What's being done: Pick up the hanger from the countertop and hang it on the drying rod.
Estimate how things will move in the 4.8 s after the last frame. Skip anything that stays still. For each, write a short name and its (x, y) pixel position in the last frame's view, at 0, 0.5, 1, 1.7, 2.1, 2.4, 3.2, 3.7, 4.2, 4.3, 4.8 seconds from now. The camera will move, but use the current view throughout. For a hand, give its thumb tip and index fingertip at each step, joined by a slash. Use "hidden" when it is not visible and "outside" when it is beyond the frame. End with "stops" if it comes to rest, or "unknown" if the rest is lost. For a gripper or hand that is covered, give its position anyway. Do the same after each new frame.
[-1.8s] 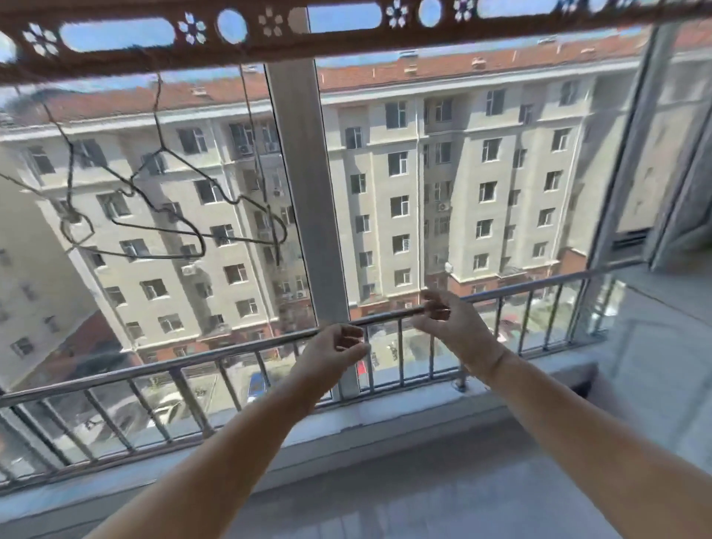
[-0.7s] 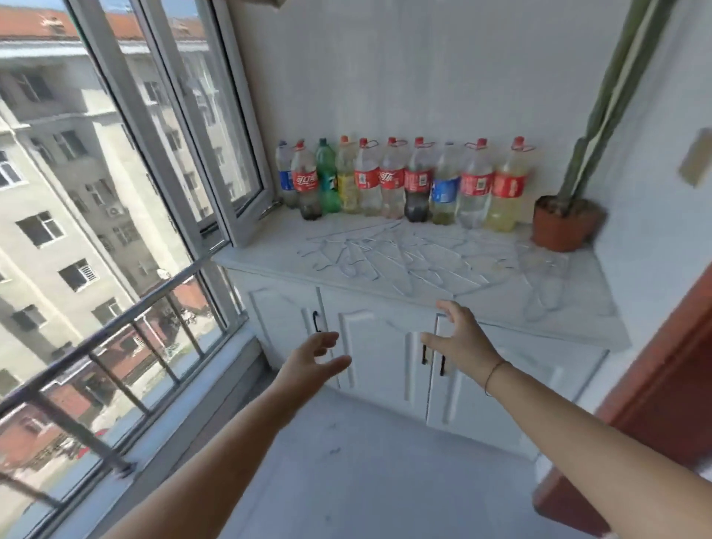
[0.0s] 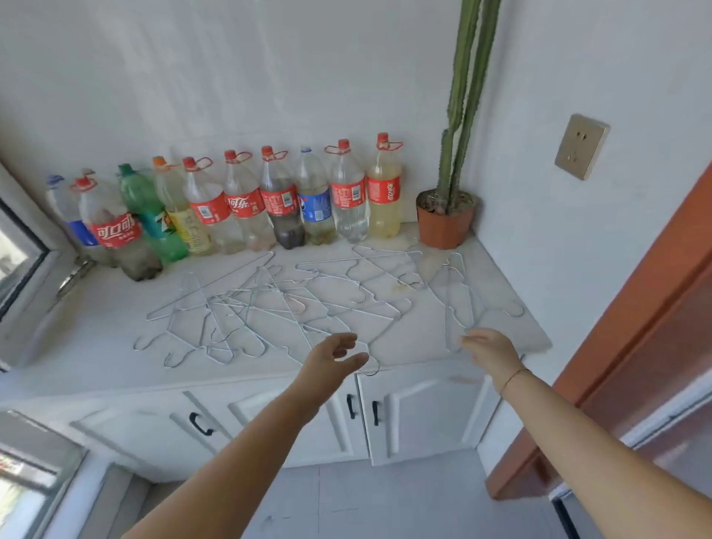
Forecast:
grey wire hanger: (458, 306) (458, 306) (460, 309) (450, 300) (360, 284) (307, 285) (277, 297) (289, 306) (278, 325) (264, 333) outside
lavender wire hanger: (328, 278) (328, 278) (328, 278) (328, 278) (328, 278) (328, 278) (367, 269) (358, 260) (366, 270) (356, 273) (246, 367)
left hand: (366, 354)/(359, 336) (421, 302)/(415, 295) (468, 299)/(461, 297) (446, 268)/(450, 270) (369, 253)/(372, 256) (298, 262)/(300, 263) (271, 270)/(275, 273) (282, 280)/(285, 277) (264, 296)/(269, 295) (251, 307)/(258, 306) (92, 518)/(87, 501)
right hand: (456, 342)/(474, 348) (485, 304)/(487, 302) (489, 311)/(500, 306) (448, 279)/(435, 268) (395, 257)/(385, 254) (365, 264)/(361, 263) (372, 280)/(369, 276) (374, 260)/(372, 259) (334, 242)/(331, 239) (319, 246)/(315, 243) (193, 350)/(177, 349)

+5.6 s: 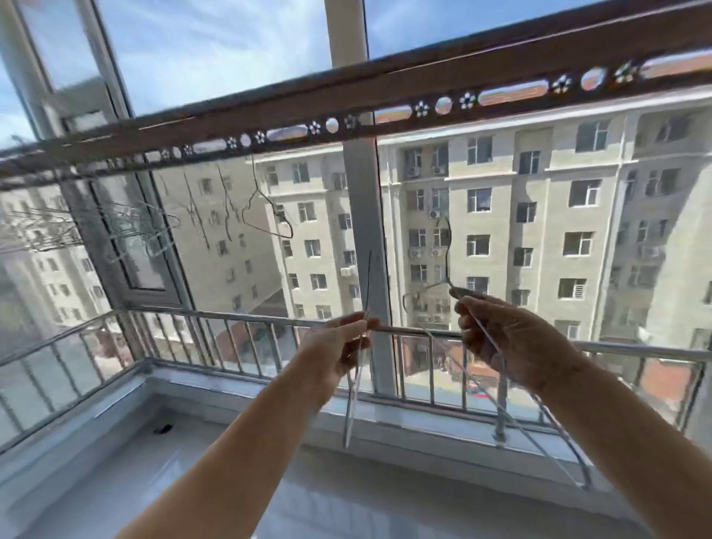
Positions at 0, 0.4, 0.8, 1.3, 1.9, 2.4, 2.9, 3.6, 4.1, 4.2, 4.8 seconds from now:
grey wire hanger: (358, 361) (327, 261) (302, 213) (303, 215) (290, 210) (295, 216) (295, 216) hidden hidden hidden hidden
lavender wire hanger: (489, 378) (388, 257) (358, 214) (352, 214) (332, 218) (320, 226) (320, 226) hidden hidden hidden hidden
left hand: (370, 328)/(372, 317) (326, 222)/(331, 219) (302, 181)/(309, 179) (301, 185)/(308, 185) (280, 205)/(287, 205) (296, 265)/(303, 266) (416, 359)/(423, 353) outside outside outside outside
right hand: (463, 305)/(447, 293) (373, 213)/(364, 208) (346, 174)/(340, 169) (345, 181)/(339, 179) (354, 212)/(349, 210) (372, 270)/(370, 266) (463, 358)/(474, 345) outside outside outside outside

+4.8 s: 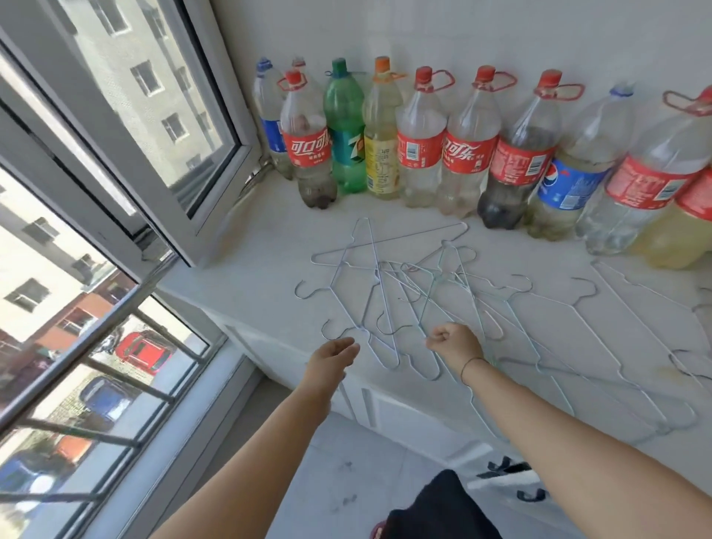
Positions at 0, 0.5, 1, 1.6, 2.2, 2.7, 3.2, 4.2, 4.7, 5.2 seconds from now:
mint green wire hanger: (456, 333) (455, 333) (383, 324) (271, 353) (272, 374) (269, 388) outside hidden hidden hidden
light blue wire hanger: (362, 289) (362, 289) (362, 289) (367, 293) (365, 289) (343, 306) (338, 402) hidden hidden hidden
left hand: (356, 347)/(355, 341) (384, 327)/(387, 324) (391, 271)/(401, 268) (263, 304)/(271, 299) (251, 334)/(260, 321) (228, 327)/(235, 320) (50, 538)/(78, 516) unknown
right hand: (423, 342)/(430, 340) (427, 320)/(426, 320) (387, 285)/(380, 280) (336, 298)/(343, 298) (344, 287)/(344, 287) (324, 268)/(323, 269) (221, 389)/(197, 389) unknown

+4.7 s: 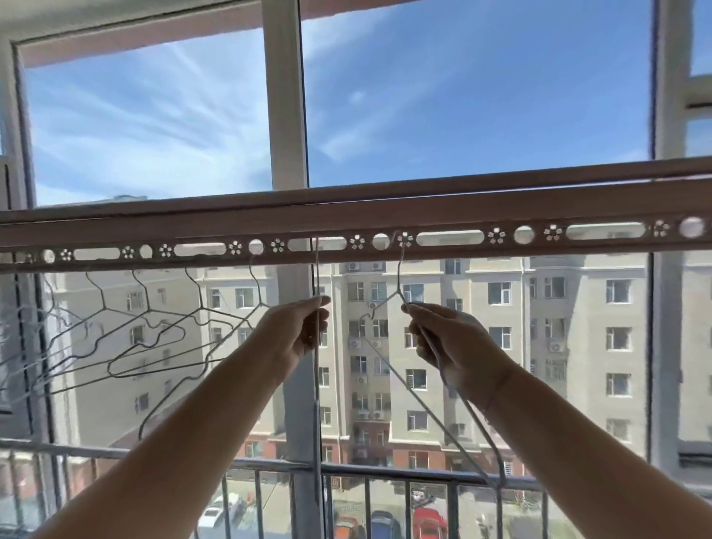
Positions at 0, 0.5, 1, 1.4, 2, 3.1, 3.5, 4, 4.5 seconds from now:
mint green wire hanger: (318, 383) (326, 360) (317, 379) (332, 363) stops
light blue wire hanger: (428, 372) (413, 365) (403, 371) (396, 372) stops
left hand: (319, 302)/(332, 304) (325, 296)/(337, 299) (318, 304)/(331, 310) (309, 395)/(318, 399) outside outside outside outside outside
right hand: (405, 310)/(399, 309) (394, 307)/(391, 309) (394, 316)/(389, 319) (441, 392)/(435, 395) outside unknown

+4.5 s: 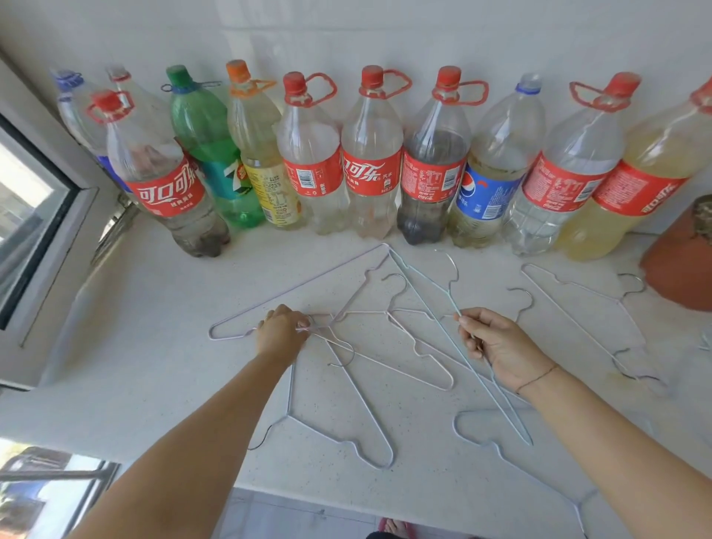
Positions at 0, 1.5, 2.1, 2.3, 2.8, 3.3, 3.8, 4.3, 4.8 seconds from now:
teal wire hanger: (462, 339) (460, 447) hidden hidden hidden hidden hidden hidden hidden
purple wire hanger: (309, 300) outside hidden hidden hidden hidden hidden hidden hidden
left hand: (307, 329)/(307, 323) outside unknown
right hand: (459, 321)/(453, 318) (461, 413)/(462, 422) unknown

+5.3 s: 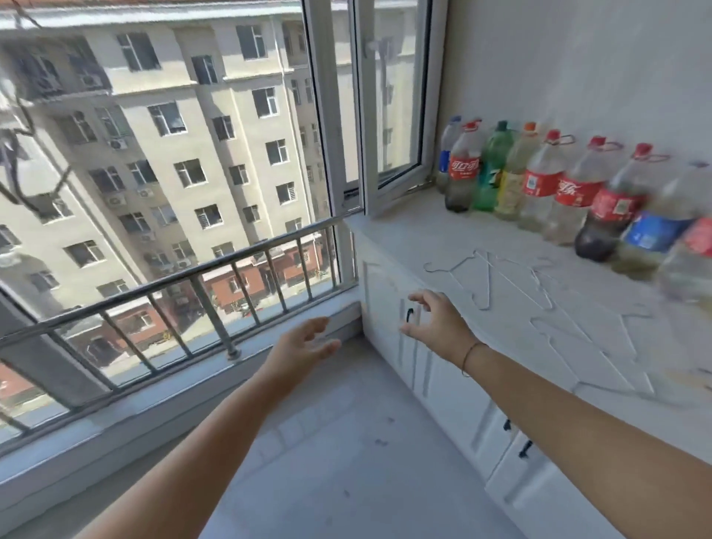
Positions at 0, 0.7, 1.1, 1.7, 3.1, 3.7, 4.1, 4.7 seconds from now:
pale grey-blue wire hanger: (473, 278) (473, 278) (473, 278) (478, 272) (465, 233) (368, 96) (229, 33) (194, 58)
pale pink wire hanger: (521, 280) (521, 280) (521, 280) (522, 276) (516, 234) (412, 102) (297, 51) (271, 76)
left hand: (339, 343)/(330, 316) (480, 298)/(468, 291) (482, 285)/(472, 283) (461, 274)/(459, 276) (468, 225)/(462, 220) (359, 73)/(354, 58) outside (176, 22)/(176, 18)
right hand: (400, 324)/(407, 297) (562, 295)/(566, 288) (547, 279)/(550, 275) (535, 273)/(540, 276) (508, 218)/(502, 211) (423, 78)/(404, 69) outside (257, 33)/(245, 23)

